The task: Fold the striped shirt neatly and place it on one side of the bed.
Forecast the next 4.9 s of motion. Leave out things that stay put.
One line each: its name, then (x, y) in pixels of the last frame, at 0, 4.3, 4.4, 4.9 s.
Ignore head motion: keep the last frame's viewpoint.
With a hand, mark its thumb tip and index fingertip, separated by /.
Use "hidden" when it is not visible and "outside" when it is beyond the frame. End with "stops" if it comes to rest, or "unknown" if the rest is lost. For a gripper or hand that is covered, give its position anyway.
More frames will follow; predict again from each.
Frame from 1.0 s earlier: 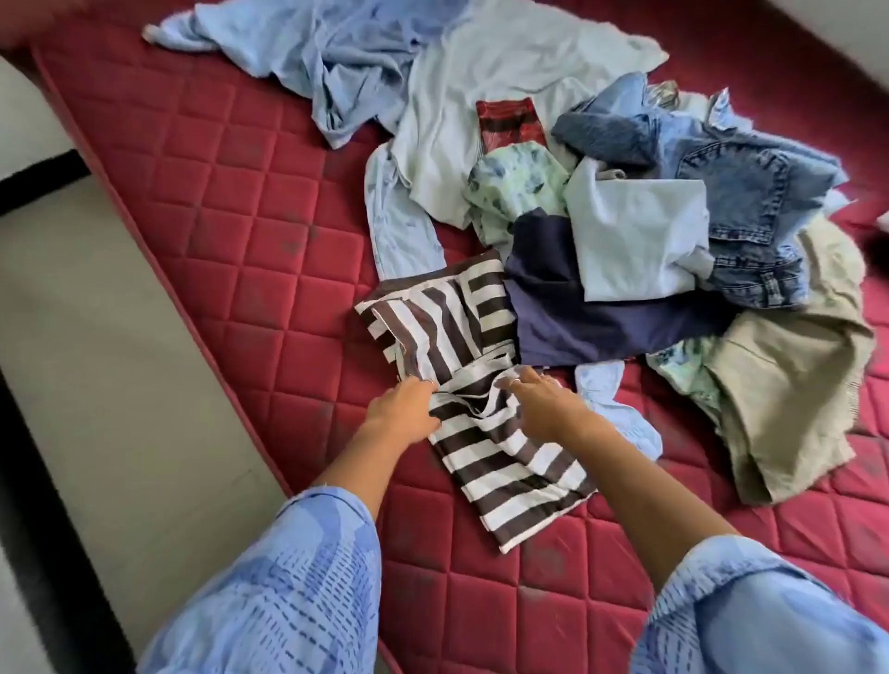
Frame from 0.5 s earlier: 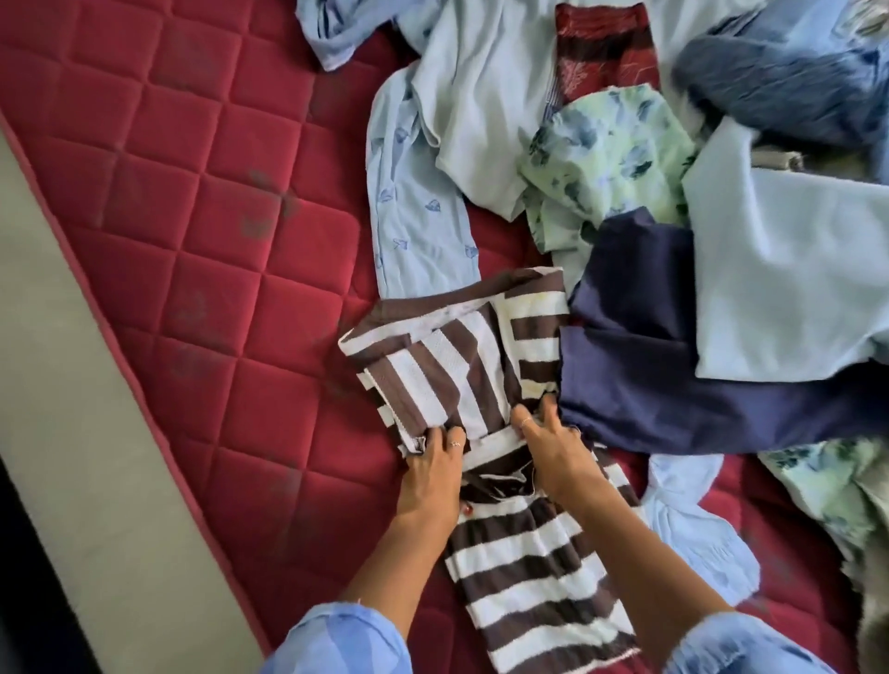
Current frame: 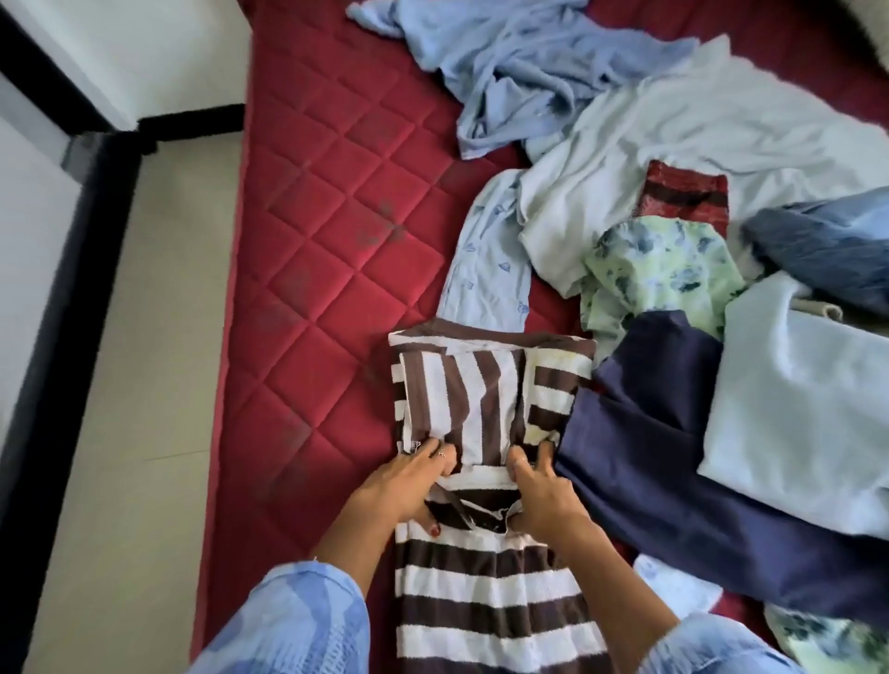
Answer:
brown and white striped shirt: (489, 493) hidden outside hidden

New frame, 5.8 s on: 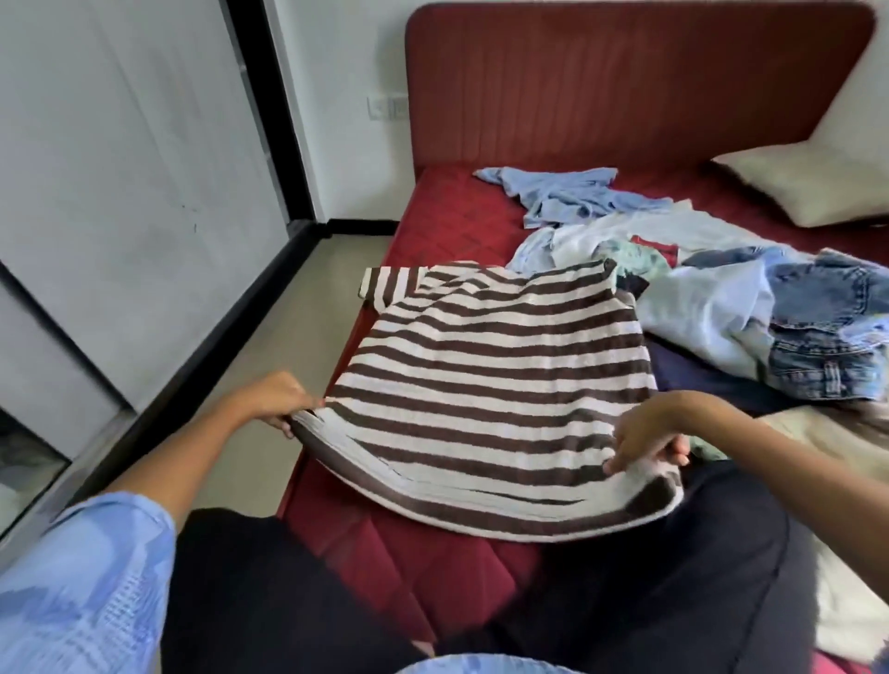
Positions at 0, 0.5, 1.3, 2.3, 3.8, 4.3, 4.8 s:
brown and white striped shirt: (493, 389) (480, 402) (420, 419) (511, 389) (566, 383) (494, 388) (482, 377)
left hand: (319, 405)/(299, 417) (307, 479)/(316, 455) (320, 451)/(338, 402) (516, 512)/(525, 500) (608, 289)/(607, 287) (477, 286)/(476, 288) (445, 349)/(438, 340)
right hand: (605, 471)/(650, 465) (405, 379)/(421, 375) (357, 325)/(372, 313) (532, 348)/(531, 346) (548, 441)/(550, 473) (471, 485)/(484, 493) (470, 440)/(490, 443)

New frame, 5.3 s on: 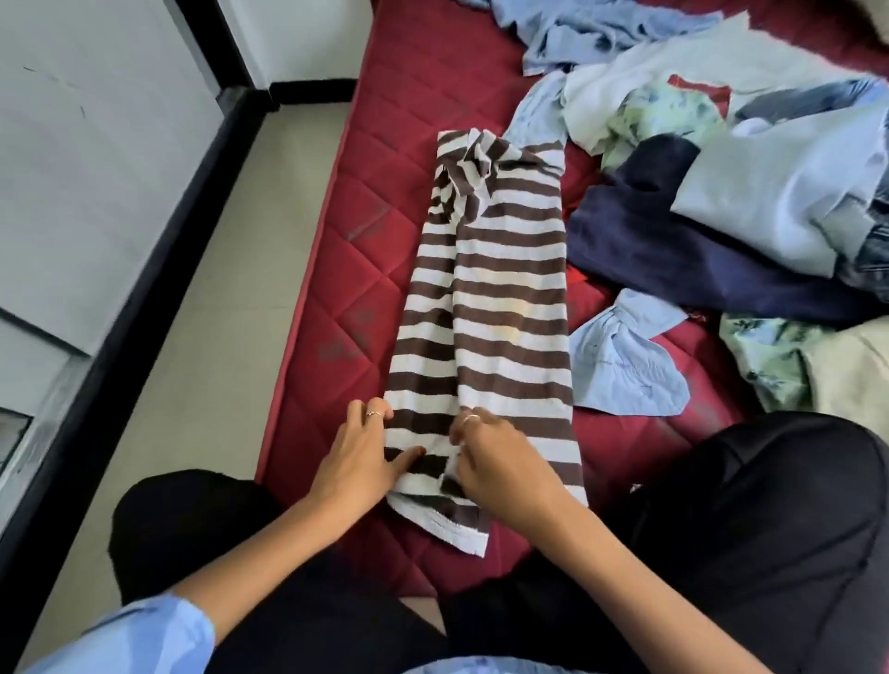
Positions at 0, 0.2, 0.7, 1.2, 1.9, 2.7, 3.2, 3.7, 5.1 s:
brown and white striped shirt: (486, 333) (484, 337) (476, 386) (483, 278) (489, 258) (485, 308) (494, 300) outside outside
left hand: (422, 447)/(393, 416) (416, 434)/(385, 405) (405, 484)/(386, 420) (400, 251)/(421, 276) (474, 319)/(482, 301) (440, 350)/(448, 358) (467, 231)/(463, 262) (745, 172)/(719, 218) outside
right hand: (465, 448)/(451, 434) (474, 426)/(480, 405) (542, 514)/(525, 495) (590, 256)/(559, 275) (492, 348)/(480, 334) (464, 303)/(478, 277) (484, 322)/(493, 303) outside/(842, 343) outside

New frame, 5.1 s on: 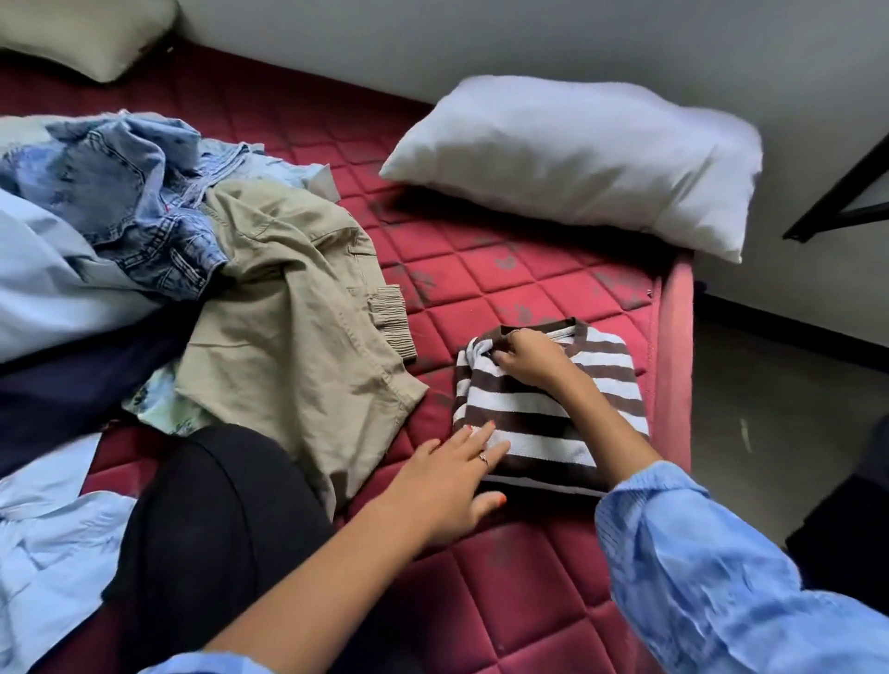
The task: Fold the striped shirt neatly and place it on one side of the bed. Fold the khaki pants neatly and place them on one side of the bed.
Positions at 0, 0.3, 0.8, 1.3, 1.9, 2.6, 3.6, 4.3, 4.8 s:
brown and white striped shirt: (549, 410) (534, 384) (527, 362) (573, 367) (593, 476) (156, 342) stops
khaki pants: (299, 327) (299, 327) (299, 327) (299, 327) (299, 327) (292, 330) hidden outside (41, 363)
left hand: (503, 488)/(510, 429) (494, 501)/(504, 446) (489, 501)/(503, 449) (483, 500)/(501, 450) (473, 405)/(463, 365) (196, 345)/(202, 323) unknown
right hand: (498, 354)/(497, 352) (497, 348)/(476, 352) (512, 308)/(506, 312) (501, 317)/(492, 327) (488, 339)/(497, 347) (360, 319)/(367, 327) unknown

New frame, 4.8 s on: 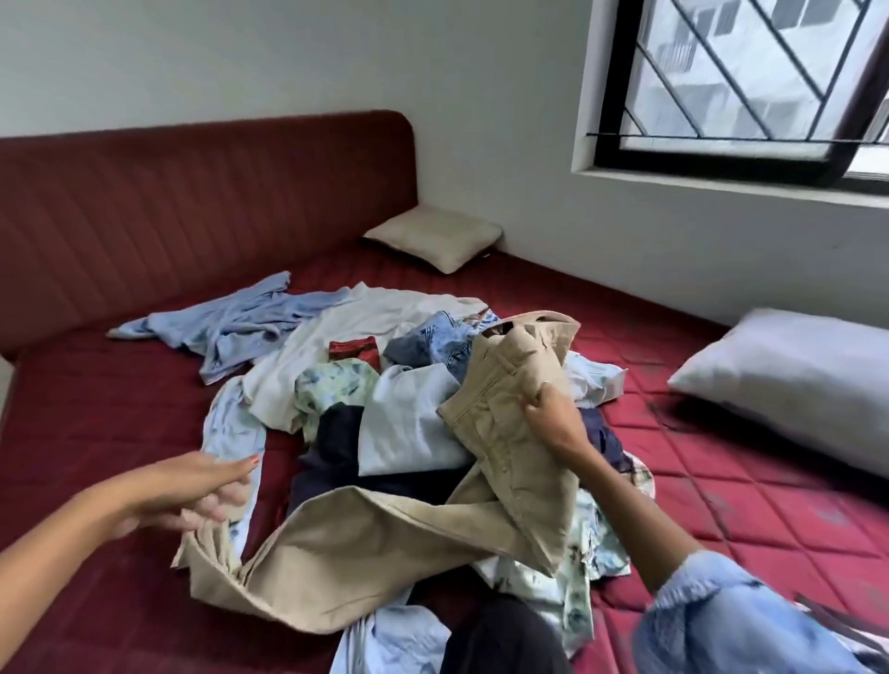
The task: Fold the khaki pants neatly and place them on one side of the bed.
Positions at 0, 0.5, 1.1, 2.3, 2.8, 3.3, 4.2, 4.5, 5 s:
khaki pants: (465, 500) (406, 496) (373, 559) hidden outside outside outside outside outside
left hand: (255, 458)/(245, 490) (355, 436)/(379, 477) (270, 571)/(266, 574) unknown
right hand: (520, 401)/(532, 409) (384, 492)/(364, 504) (446, 423)/(467, 421) unknown

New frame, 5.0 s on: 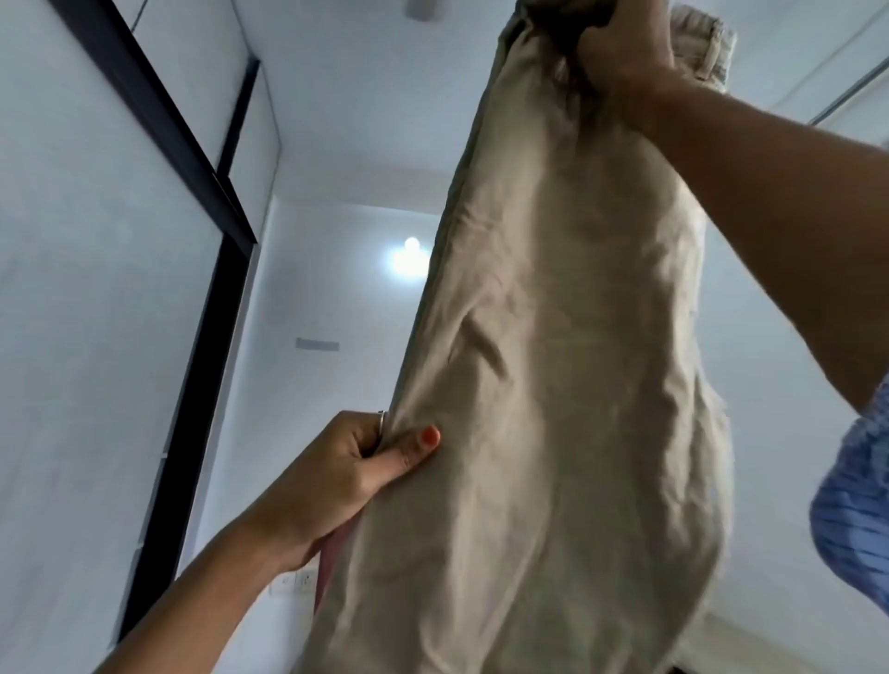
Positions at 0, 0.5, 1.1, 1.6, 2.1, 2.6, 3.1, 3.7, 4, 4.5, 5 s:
khaki pants: (495, 473) (487, 473) hidden hidden outside outside outside outside outside outside outside

